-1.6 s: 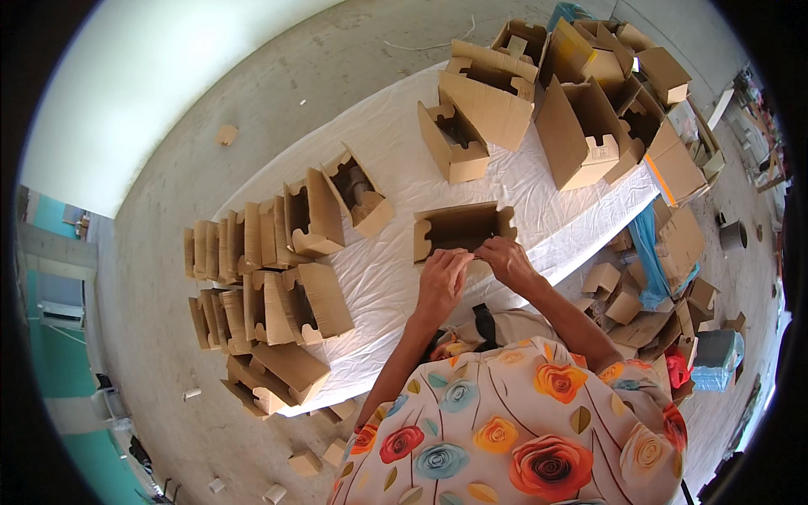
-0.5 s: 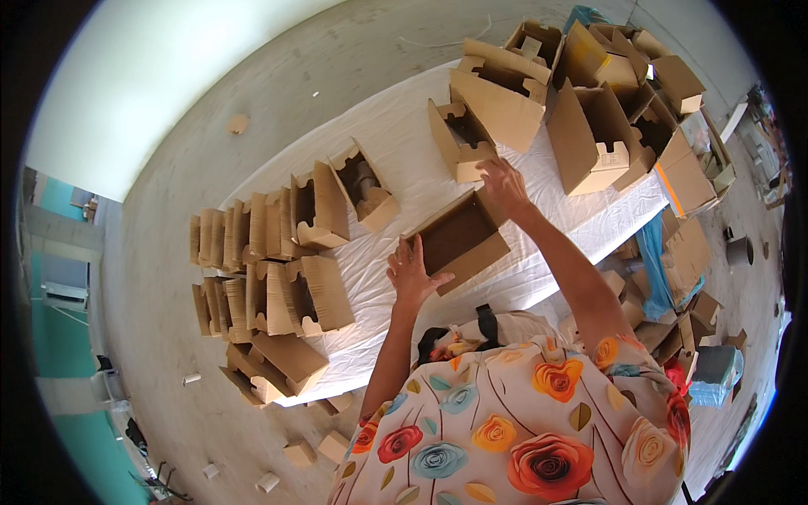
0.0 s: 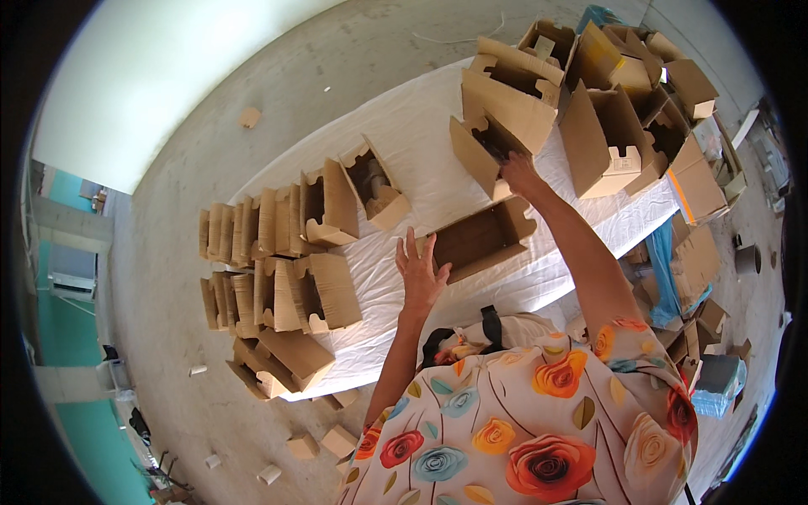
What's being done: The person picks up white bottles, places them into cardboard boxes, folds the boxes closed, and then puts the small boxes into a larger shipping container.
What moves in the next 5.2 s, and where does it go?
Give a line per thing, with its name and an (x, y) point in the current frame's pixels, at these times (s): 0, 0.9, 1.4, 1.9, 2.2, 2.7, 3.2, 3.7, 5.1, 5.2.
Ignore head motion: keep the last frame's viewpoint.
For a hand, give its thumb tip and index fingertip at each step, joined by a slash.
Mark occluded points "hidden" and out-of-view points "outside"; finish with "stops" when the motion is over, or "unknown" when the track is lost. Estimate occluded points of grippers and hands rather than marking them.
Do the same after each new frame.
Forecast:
small cardboard box: (480, 241) (484, 249) (481, 251) (482, 252) (482, 251) (473, 248) (445, 254) (451, 254) (453, 247) (453, 247)
small cardboard box: (490, 154) (518, 186) stops
plastic-wrapped white bottle: hidden (521, 184) (522, 185) (517, 192) (526, 182) (484, 246) (446, 261) (454, 257) stops
left hand: (449, 267)/(437, 236) (451, 267)/(447, 244) (448, 272)/(445, 248) (447, 273)/(442, 247) (443, 270)/(437, 242) (428, 270)/(428, 239) (408, 281)/(403, 251) (408, 281)/(409, 243) (425, 275)/(419, 253) (424, 273)/(418, 252)
right hand: (515, 180)/(508, 173) (542, 240)/(538, 222) (530, 216)/(532, 210) (526, 203)/(523, 192) (543, 183)/(545, 167) (514, 244)/(512, 229) (470, 247)/(466, 227) (500, 270)/(498, 240) (486, 271)/(489, 215) (486, 272)/(488, 216)

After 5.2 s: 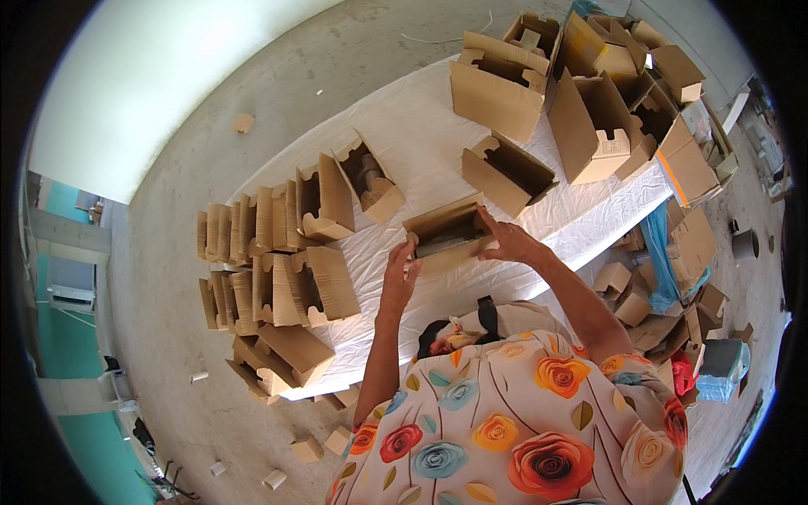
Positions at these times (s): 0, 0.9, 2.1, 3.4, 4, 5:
small cardboard box: (447, 236) (450, 234) (409, 245) (371, 255) stops
small cardboard box: (508, 173) (508, 173) (508, 173) (498, 210) (481, 210) (469, 222)
plastic-wrapped white bottle: (444, 242) (451, 237) hidden (368, 247) stops
medium cardboard box with notched flaps: (499, 86) (499, 86) (499, 86) (499, 86) (503, 80) (520, 127)
left hand: (419, 263)/(412, 242) (426, 240)/(416, 226) (400, 265)/(371, 249) (492, 241)/(493, 224) (479, 251)/(477, 241) (469, 257)/(469, 250)
right hand: (481, 259)/(480, 203) (484, 252)/(474, 218) (438, 273)/(433, 239) (527, 221)/(524, 220) (521, 105)/(518, 80) (525, 142)/(522, 138)

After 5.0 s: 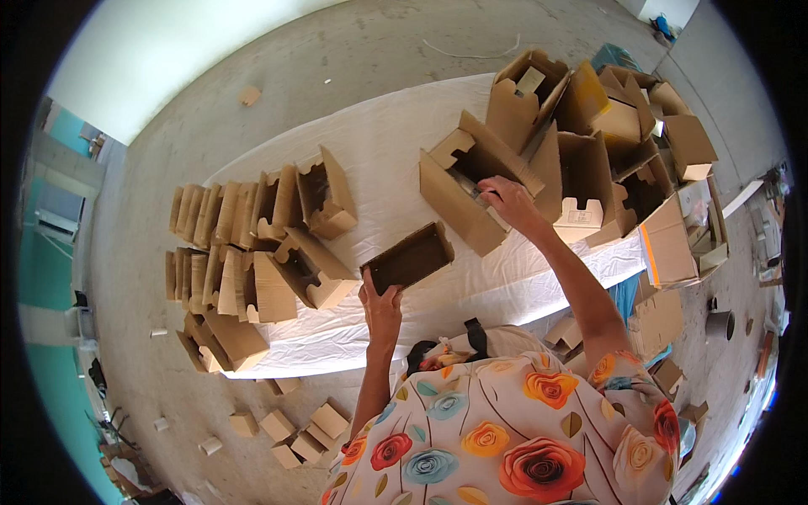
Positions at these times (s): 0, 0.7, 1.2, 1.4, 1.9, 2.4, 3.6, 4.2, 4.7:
small cardboard box: (408, 261) (397, 256) (195, 277) (202, 263) stops
medium cardboard box with notched flaps: (477, 181) (462, 187) (461, 190) (462, 187) (481, 176) (481, 176) (481, 176) (481, 176) (477, 164)
medium cardboard box with notched flaps: (576, 183) (576, 183) (576, 183) (576, 183) (576, 183) (576, 202) (443, 260) (445, 259) (437, 265)
flat pale rectangular case: (470, 187) (441, 194) (448, 195) (449, 195) (478, 187) stops
left hand: (400, 294)/(400, 288) (383, 300)/(381, 297) (200, 323)/(197, 326) (202, 304)/(187, 298) (276, 274)/(268, 259) (490, 264)/(498, 228) (418, 283)/(404, 245) (368, 280)/(366, 257) (459, 300)/(461, 279)
right hand: (483, 194)/(483, 188) (482, 211)/(474, 199) (474, 224)/(478, 193) (476, 223)/(477, 207) (550, 212)/(564, 186) (548, 251)/(558, 228) (475, 267)/(473, 258) (506, 262)/(519, 228) (483, 176)/(486, 173)

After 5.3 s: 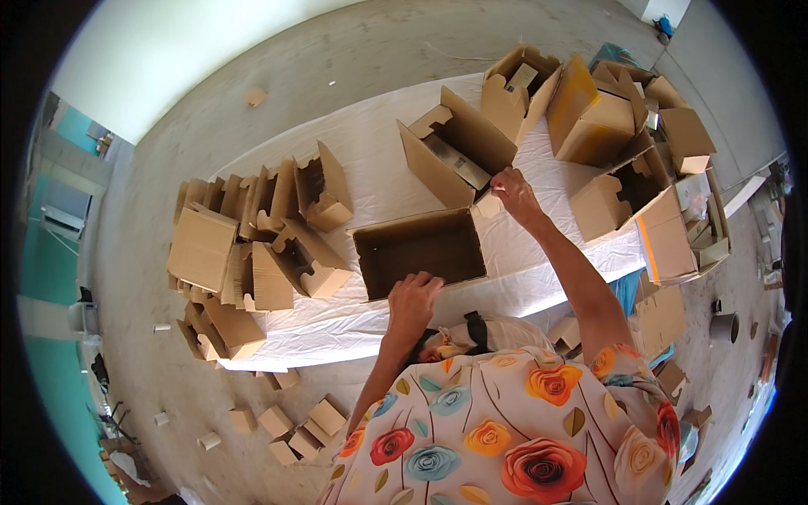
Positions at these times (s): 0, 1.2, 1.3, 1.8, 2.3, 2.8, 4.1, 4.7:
flat pale rectangular case: (456, 160) (476, 135) (486, 138) (407, 254) (426, 270) (426, 270) hidden hidden
left hand: (436, 289)/(441, 284) (425, 286)/(430, 275) (425, 286)/(429, 276) (427, 292)/(428, 287) (392, 302)/(389, 291) (389, 296)/(383, 287) (381, 263)/(366, 241) (398, 277)/(375, 252)
right hand: (494, 192)/(496, 186) (501, 153)/(516, 131) (529, 163)/(543, 136) (440, 251)/(439, 218) (511, 254)/(497, 229) (488, 280)/(479, 246) (472, 257)/(482, 232) (480, 256)/(478, 243)

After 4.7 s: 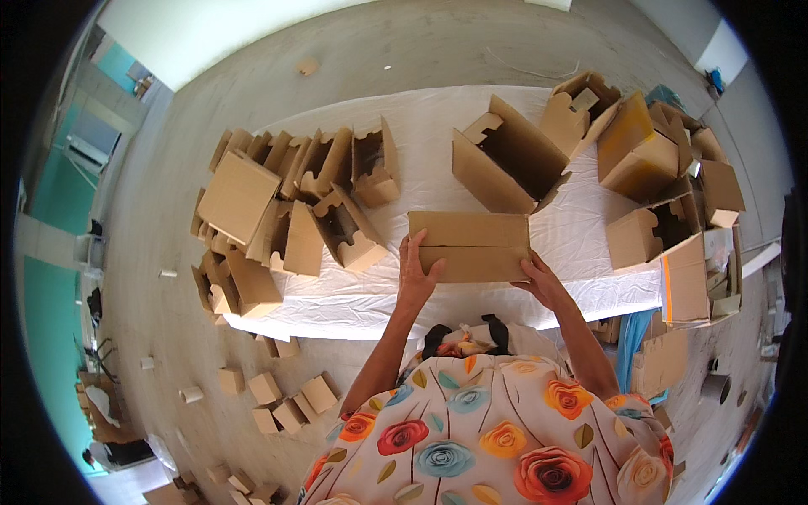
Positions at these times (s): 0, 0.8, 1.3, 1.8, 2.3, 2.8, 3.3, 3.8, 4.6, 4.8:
medium cardboard box with notched flaps: (509, 158) (509, 158) (509, 158) (509, 158) (509, 158) (509, 158) (509, 158) (510, 171) (492, 211) (495, 210)
medium cardboard box with notched flaps: (468, 247) (354, 279) (342, 285) (345, 288) (296, 298) (294, 130) (322, 126) (311, 128) stops
left hand: (440, 263)/(424, 233) (329, 308)/(303, 284) (313, 312)/(284, 320) (313, 317)/(302, 307) (272, 341)/(243, 330) (259, 140)/(237, 133) (290, 116)/(277, 100) (376, 140)/(371, 119) (454, 236)/(436, 210) (453, 238)/(435, 216)
right hand: (523, 259)/(519, 248) (404, 300)/(408, 270) (391, 308)/(400, 264) (395, 311)/(380, 259) (376, 320)/(344, 263) (328, 148)/(340, 113) (387, 137)/(401, 100) (525, 224)/(521, 216) (542, 230)/(545, 221) (565, 220)/(566, 211)

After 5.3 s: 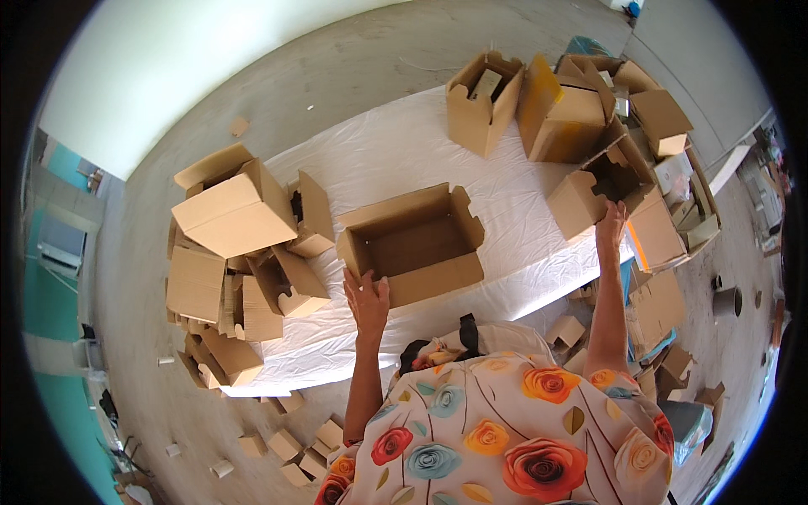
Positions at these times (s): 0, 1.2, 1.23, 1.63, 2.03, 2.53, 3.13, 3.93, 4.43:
medium cardboard box with notched flaps: (598, 188) (584, 210) (584, 210) (586, 213) (546, 227) (541, 229) (544, 249) (545, 241) (535, 246)
flat pale rectangular case: hidden hidden hidden hidden hidden hidden (528, 249) (530, 242) (562, 214)
left hand: (384, 280)/(370, 271) (379, 280)/(363, 268) (378, 281)/(363, 268) (379, 275)/(369, 259) (475, 271)/(482, 247) (530, 273)/(551, 248) (511, 294)/(534, 277) (509, 278)/(526, 262) (429, 272)/(425, 237)
right hand: (604, 215)/(608, 199) (575, 242)/(589, 222) (578, 240)/(591, 219) (582, 245)/(584, 235) (513, 227)/(512, 225) (545, 247)/(554, 242) (546, 282)/(556, 252) (541, 260)/(550, 244) (591, 237)/(612, 207)

